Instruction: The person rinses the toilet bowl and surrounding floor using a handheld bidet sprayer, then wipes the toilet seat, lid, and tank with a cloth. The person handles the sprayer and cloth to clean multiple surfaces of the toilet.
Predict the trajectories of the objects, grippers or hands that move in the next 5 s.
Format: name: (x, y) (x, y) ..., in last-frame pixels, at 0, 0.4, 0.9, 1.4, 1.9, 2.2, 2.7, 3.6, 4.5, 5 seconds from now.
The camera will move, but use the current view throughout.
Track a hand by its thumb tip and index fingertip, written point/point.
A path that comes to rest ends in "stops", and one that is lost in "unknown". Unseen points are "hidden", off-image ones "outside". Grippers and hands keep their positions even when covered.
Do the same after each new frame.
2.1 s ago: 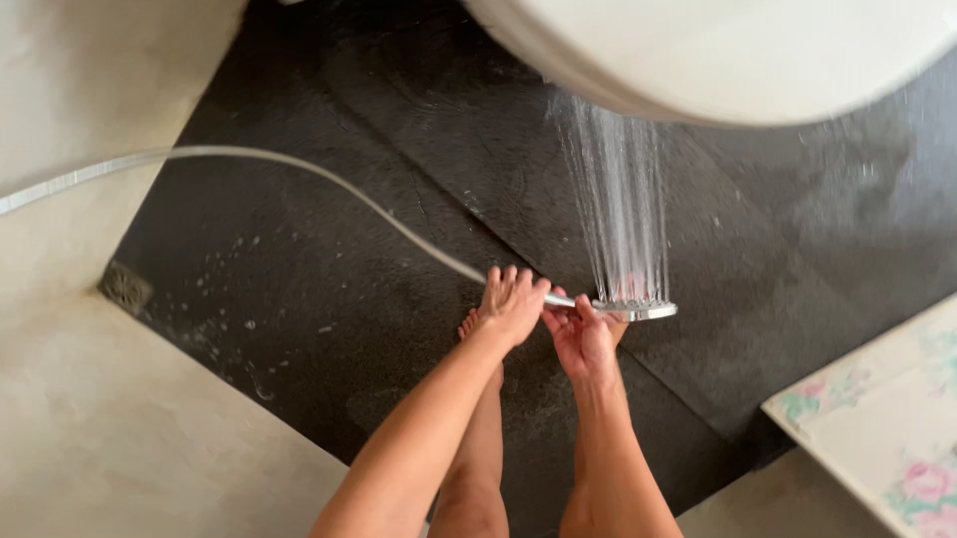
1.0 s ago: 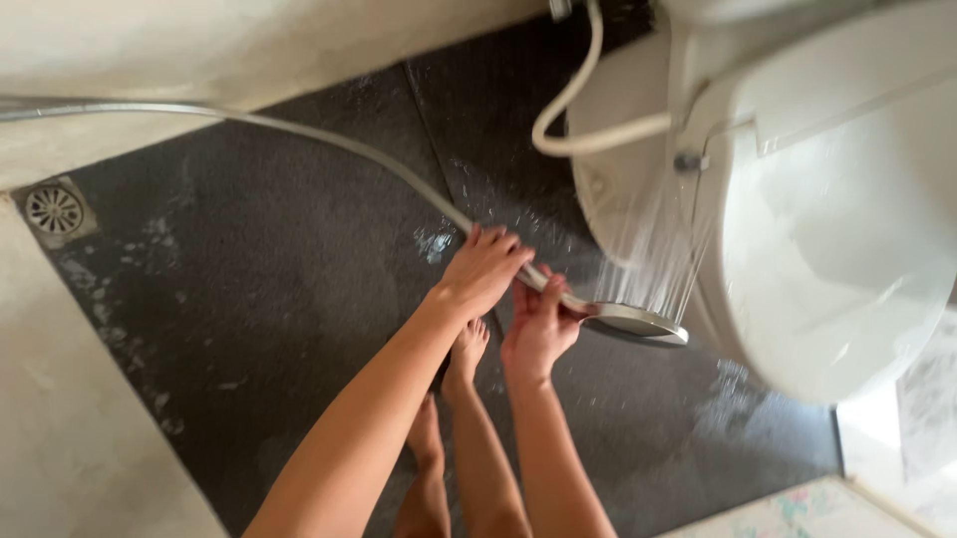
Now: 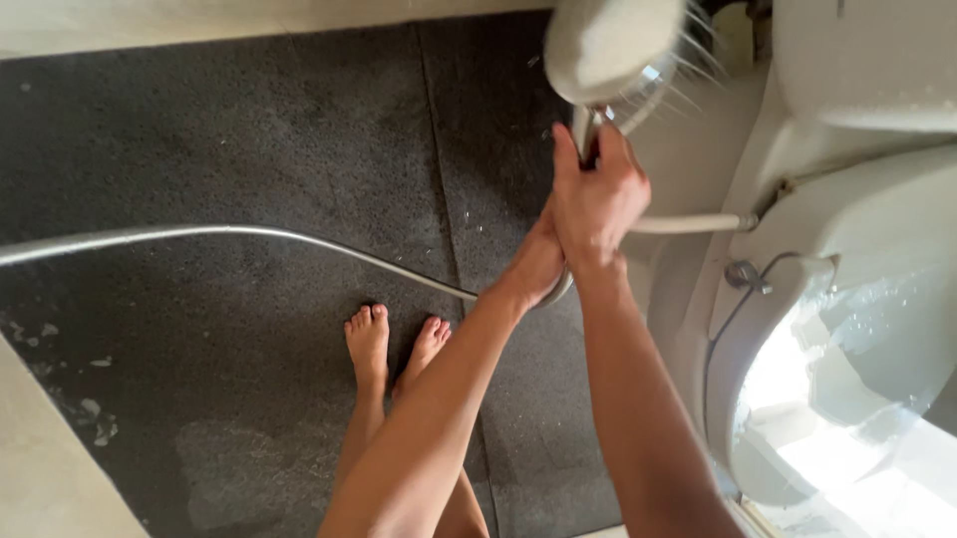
chrome handheld shower head: (610, 60) (665, 159) (741, 341) outside outside outside outside outside outside (804, 446)
white toilet lid: (852, 359) (852, 359) (852, 359) (852, 359) (852, 359) (852, 359) (852, 359) (773, 333) outside outside
left hand: (583, 204)/(590, 175) (606, 321)/(624, 287) (652, 464)/(647, 437) (856, 441)/(830, 388) outside outside outside (707, 388)/(689, 400) outside (904, 322)/(901, 330)
right hand: (561, 128)/(590, 146) (598, 247)/(612, 277) (684, 416)/(685, 406) outside outside outside/(927, 423) outside outside outside (785, 468)/(762, 469)

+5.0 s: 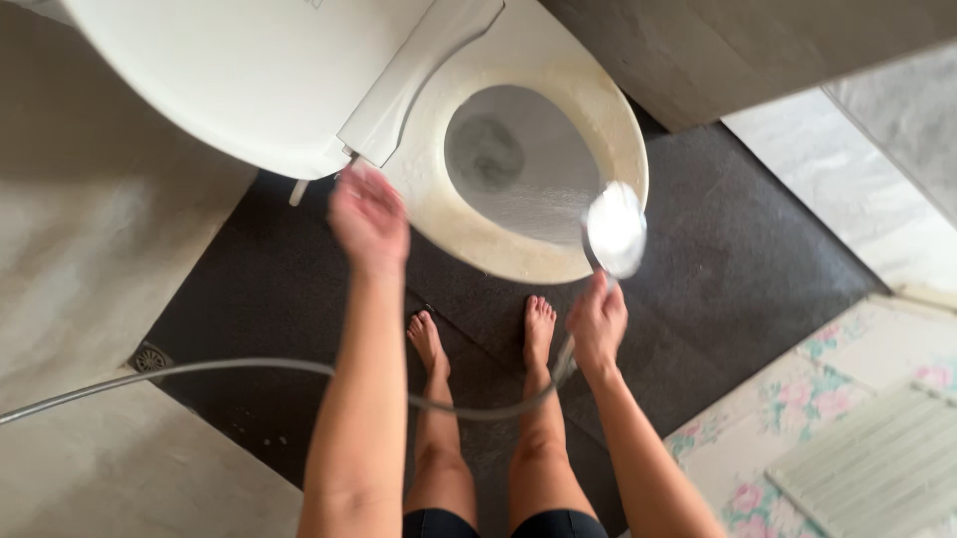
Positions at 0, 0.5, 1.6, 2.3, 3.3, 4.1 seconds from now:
chrome handheld shower head: (613, 236) (754, 251) outside (764, 90) (668, 347) (609, 386)
white toilet seat ring: (516, 161) (547, 169) outside (403, 48) (440, 177) (440, 177)
left hand: (346, 171)/(358, 172) (528, 275)/(534, 287) (266, 17)/(287, 17) (329, 108)/(338, 80) (624, 386)/(604, 401) (550, 391)/(567, 415)
right hand: (602, 275)/(590, 293) (728, 291)/(707, 303) (497, 3)/(476, 29) (730, 135)/(705, 152) (697, 348)/(644, 328) (573, 416)/(571, 404)

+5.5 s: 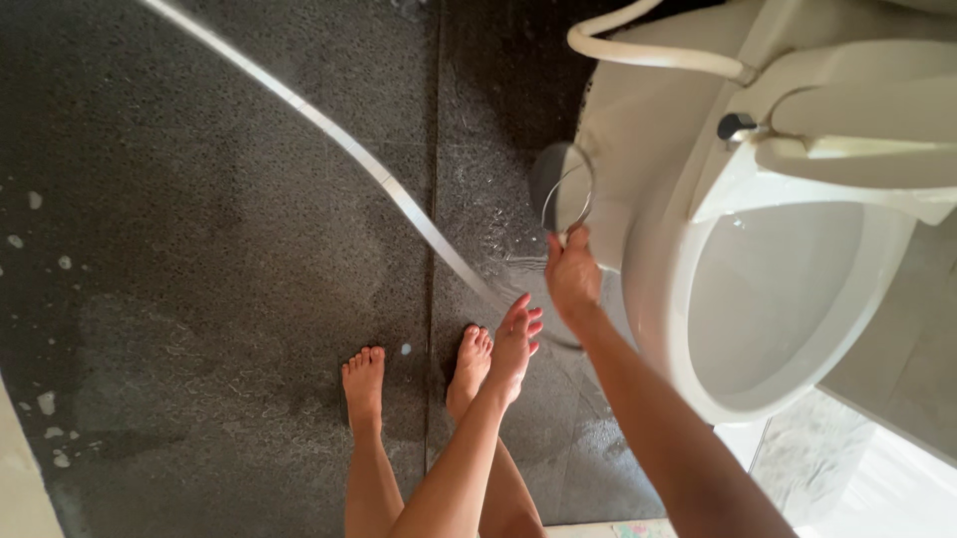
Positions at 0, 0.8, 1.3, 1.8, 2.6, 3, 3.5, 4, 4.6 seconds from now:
chrome handheld shower head: (564, 194) (618, 331) (663, 401) (744, 384) (782, 361) (691, 390) (618, 415) (601, 275) (557, 179)
left hand: (526, 309)/(532, 295) (533, 362)/(533, 340) (604, 428)/(590, 409) (692, 389)/(684, 376) (733, 377)/(725, 360) (652, 399)/(650, 378) (570, 430)/(564, 408) (544, 293)/(552, 284) (500, 179)/(491, 166)
right hand: (556, 237)/(575, 230) (596, 361)/(609, 344) (640, 412)/(624, 406) (734, 395)/(720, 383) (771, 374)/(761, 364) (682, 398)/(677, 392) (611, 430)/(606, 418) (573, 317)/(599, 303) (551, 228)/(567, 230)

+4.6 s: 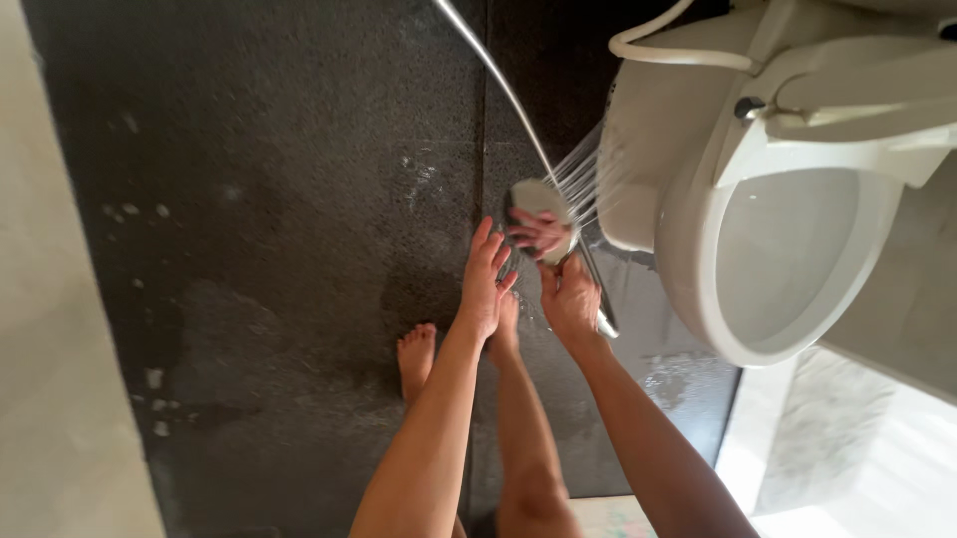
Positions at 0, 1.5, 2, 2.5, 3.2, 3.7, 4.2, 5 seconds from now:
chrome handheld shower head: (544, 227) (706, 366) (950, 421) (840, 387) outside outside outside (671, 366)
left hand: (493, 236)/(487, 219) (670, 294)/(670, 283) (849, 431)/(829, 407) (823, 446)/(796, 426) (905, 405)/(880, 398) outside outside (715, 262)/(713, 245)
right hand: (540, 270)/(554, 271) (667, 395)/(656, 394) (888, 424)/(864, 425) (827, 392)/(824, 360) (911, 443)/(903, 441) (913, 412)/(895, 411) (920, 396)/(908, 404) (646, 353)/(636, 356)

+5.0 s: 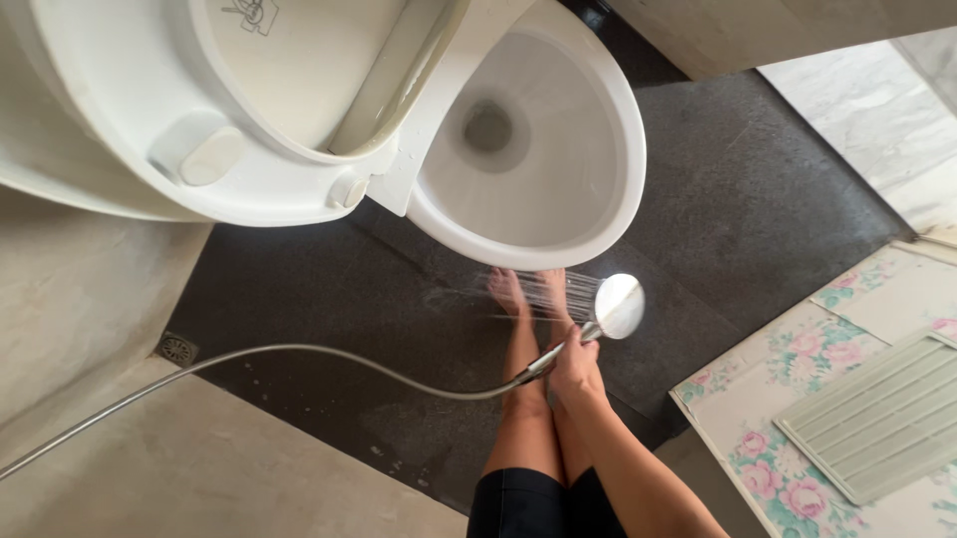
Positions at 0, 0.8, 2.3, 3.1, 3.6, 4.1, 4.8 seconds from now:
chrome handheld shower head: (615, 311) (722, 159) (423, 436) outside outside outside outside
left hand: (503, 255)/(493, 247) (495, 266)/(487, 260) (415, 466)/(426, 421) outside outside outside outside
right hand: (576, 329)/(574, 337) (675, 201)/(675, 208) (442, 386)/(441, 393) outside/(500, 528) outside outside outside

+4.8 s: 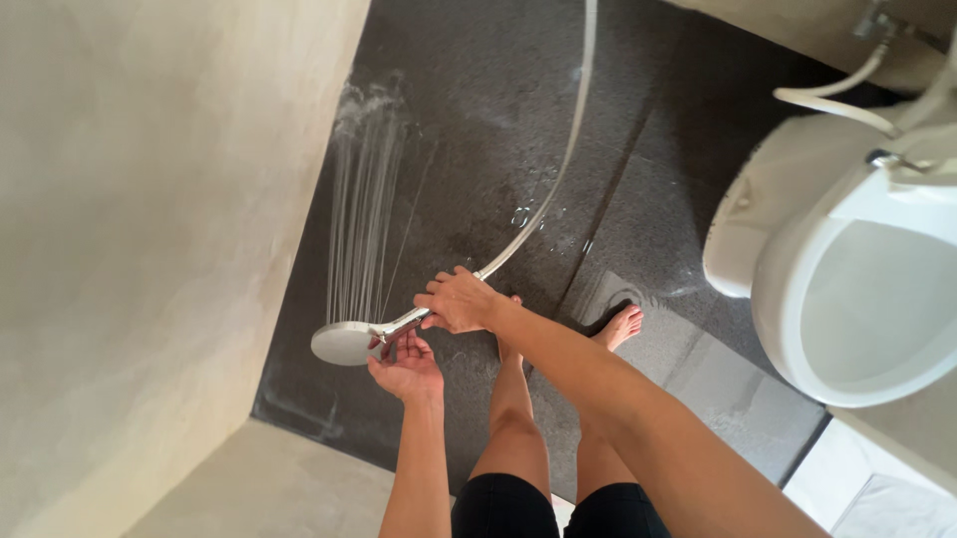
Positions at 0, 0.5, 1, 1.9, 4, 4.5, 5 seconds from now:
chrome handheld shower head: (354, 341) (430, 203) (810, 124) outside hidden hidden hidden
left hand: (368, 362)/(387, 341) (412, 242)/(440, 223) (786, 84)/(816, 81) unknown
right hand: (427, 329)/(427, 307) (506, 255)/(516, 235) (758, 235)/(758, 229) outside unknown

